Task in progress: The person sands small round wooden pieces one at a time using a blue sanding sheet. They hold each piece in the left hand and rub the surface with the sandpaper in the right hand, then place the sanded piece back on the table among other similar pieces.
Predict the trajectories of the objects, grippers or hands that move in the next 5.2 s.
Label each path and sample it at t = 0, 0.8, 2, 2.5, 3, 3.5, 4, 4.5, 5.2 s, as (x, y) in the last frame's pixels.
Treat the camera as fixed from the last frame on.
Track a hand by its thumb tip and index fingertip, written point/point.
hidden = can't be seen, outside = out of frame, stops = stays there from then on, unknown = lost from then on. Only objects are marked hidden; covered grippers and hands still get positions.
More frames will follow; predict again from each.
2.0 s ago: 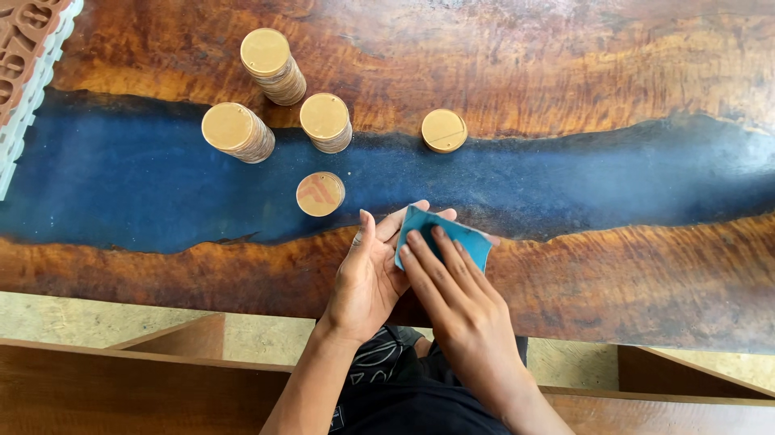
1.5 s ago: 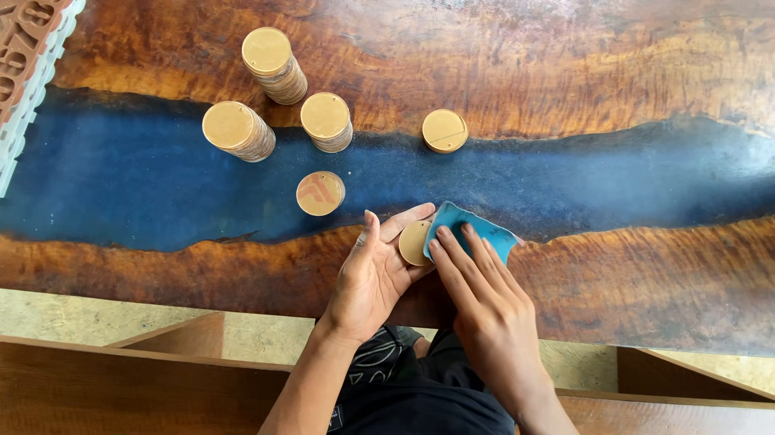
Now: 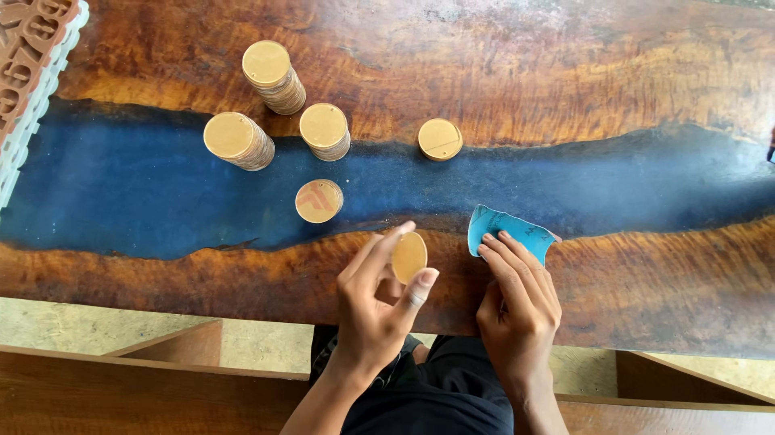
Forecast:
blue sanding sheet: (510, 238) (505, 235) (505, 239) (507, 239) (514, 236) (508, 235) (469, 239) (474, 234) (472, 220)
round wooden disc: (409, 257) (318, 201) stops
round wooden disc: (440, 138) (440, 138) (440, 138) (444, 138) (455, 174) (415, 237) (432, 243) (426, 237) (426, 242)
left hand: (429, 270)/(416, 229) (349, 201)/(301, 175) (440, 183)/(443, 152) (448, 157)/(442, 124) (464, 189)/(456, 157) (418, 246)/(390, 203) (438, 255)/(425, 229) (438, 251)/(439, 230) (432, 255)/(432, 239)
right hand: (513, 275)/(480, 250) (509, 274)/(477, 251) (502, 270)/(475, 249) (501, 268)/(478, 249) (513, 273)/(485, 248) (515, 273)/(516, 264) (463, 268)/(478, 274) (477, 263)/(457, 247) (469, 264)/(445, 228)

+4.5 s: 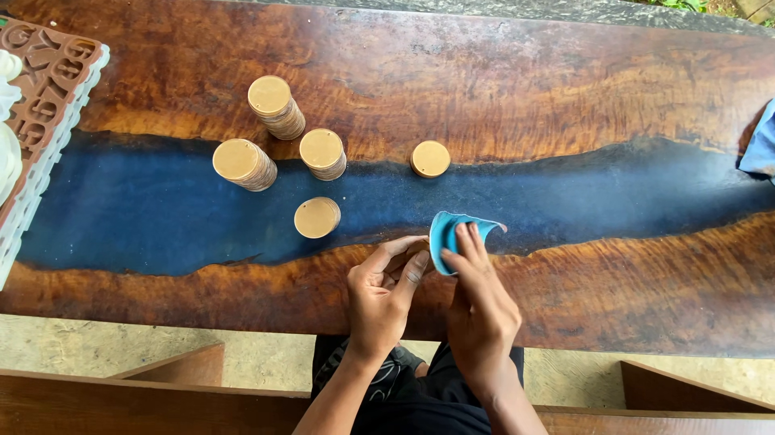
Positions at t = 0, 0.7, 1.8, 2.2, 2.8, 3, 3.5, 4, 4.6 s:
blue sanding sheet: (460, 240) (458, 228) (439, 247) (484, 227) (473, 231) (448, 251) (441, 250) (436, 257) (444, 248)
left hand: (428, 258)/(429, 239) (423, 263)/(422, 247) (419, 260)/(406, 266) (414, 253)/(400, 249) (434, 263)/(429, 253) (424, 266)/(427, 253) (422, 262)/(417, 258) (413, 258)/(410, 271) (423, 260)/(409, 238)
right hand: (464, 268)/(445, 254) (458, 270)/(433, 235) (418, 286)/(406, 257) (485, 277)/(462, 229) (472, 296)/(447, 233) (422, 292)/(414, 260) (425, 291)/(410, 261) (418, 296)/(403, 266) (422, 285)/(414, 255)

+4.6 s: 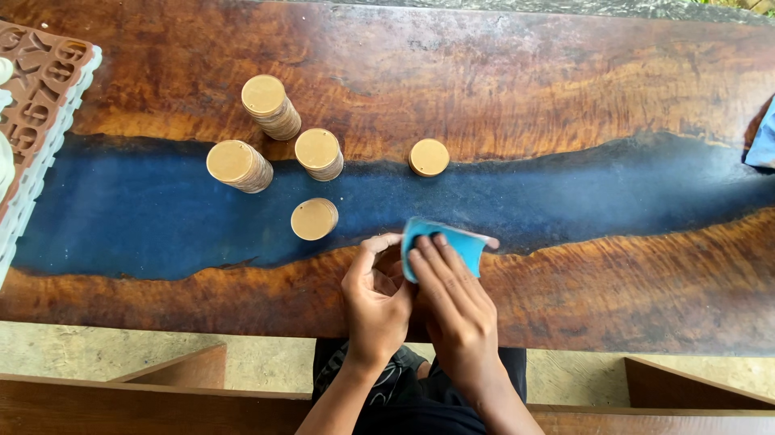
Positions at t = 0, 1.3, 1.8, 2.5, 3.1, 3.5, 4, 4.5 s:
blue sanding sheet: (443, 249) (450, 255) (438, 261) (464, 228) (474, 225) (450, 243) (454, 236) (463, 227)
left hand: (422, 261)/(407, 239) (426, 262)/(422, 256) (413, 260)/(414, 279) (428, 262)/(413, 273) (420, 258)/(416, 232) (421, 259)/(419, 246) (417, 261)/(408, 257) (419, 260)/(410, 258)
right hand: (421, 288)/(412, 256) (427, 297)/(419, 266) (421, 300)/(406, 272) (456, 272)/(439, 236) (477, 278)/(448, 228) (435, 290)/(419, 256) (446, 275)/(423, 246) (466, 285)/(436, 234)

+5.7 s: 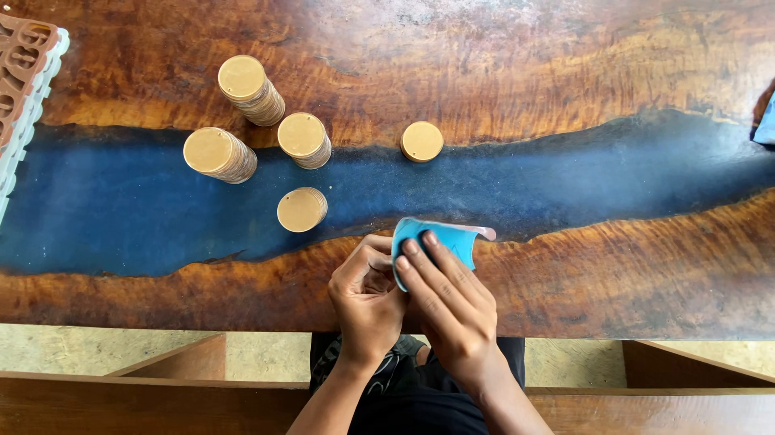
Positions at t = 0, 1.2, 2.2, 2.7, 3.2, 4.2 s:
blue sanding sheet: (435, 249) (459, 217) (447, 239) (456, 224) (446, 243) (453, 216)
left hand: (417, 259)/(406, 271) (414, 259)/(396, 274) (418, 257)/(414, 243) (424, 260)/(414, 250) (418, 259)/(410, 244) (415, 258)/(401, 266)
right hand: (415, 295)/(401, 265) (467, 279)/(433, 227) (426, 282)/(416, 249) (462, 271)/(428, 234) (435, 273)/(417, 255) (466, 277)/(428, 230)

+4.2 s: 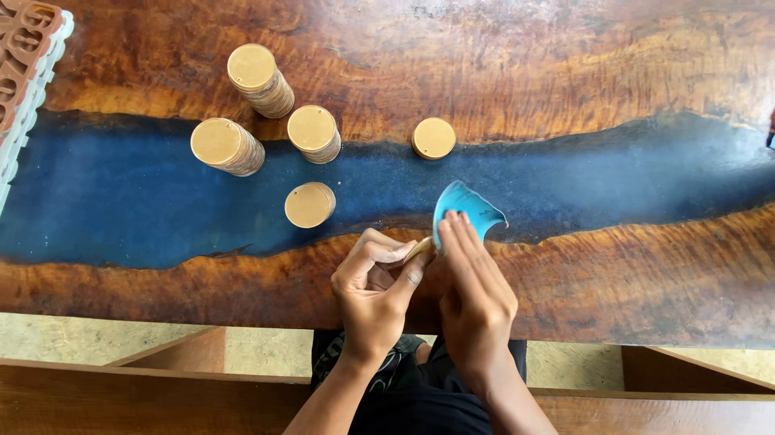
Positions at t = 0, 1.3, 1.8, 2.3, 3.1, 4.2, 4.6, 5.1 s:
blue sanding sheet: (466, 214) (462, 217) (473, 210) (469, 216) (466, 229) (458, 241) stops
round wooden disc: (418, 251) (419, 254) (418, 248) (418, 247) (414, 240) (411, 233) stops
left hand: (425, 256)/(412, 264) (424, 260)/(412, 266) (421, 257)/(401, 236) (418, 257)/(401, 268) (414, 246)/(410, 216) (391, 238)/(403, 215) (392, 237)/(400, 200) (397, 237)/(410, 203)
right hand: (477, 277)/(441, 227) (455, 263)/(434, 230) (480, 268)/(449, 222) (476, 283)/(444, 229) (459, 268)/(433, 239) (432, 277)/(417, 246) (422, 279)/(410, 249) (436, 273)/(417, 245)

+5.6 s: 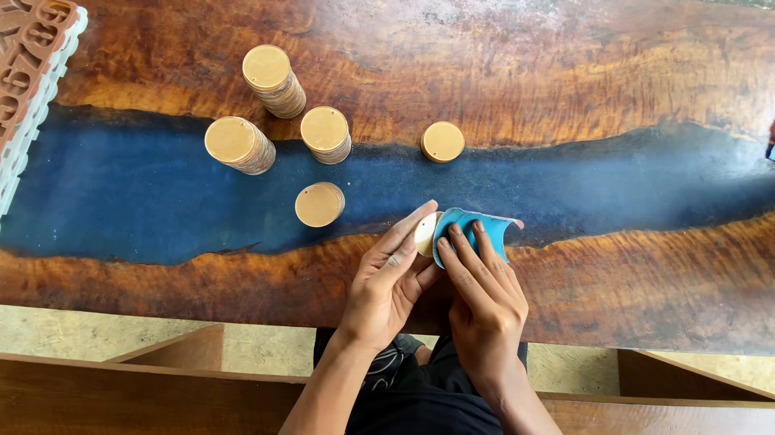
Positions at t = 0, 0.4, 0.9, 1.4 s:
blue sanding sheet: (472, 237) (474, 252) (479, 230) (472, 231)
left hand: (414, 243)/(430, 206) (428, 254)/(427, 213) (432, 255)/(451, 224) (420, 240)/(449, 242)
right hand: (476, 271)/(440, 246) (468, 285)/(443, 267) (472, 267)/(447, 243) (454, 265)/(436, 240)

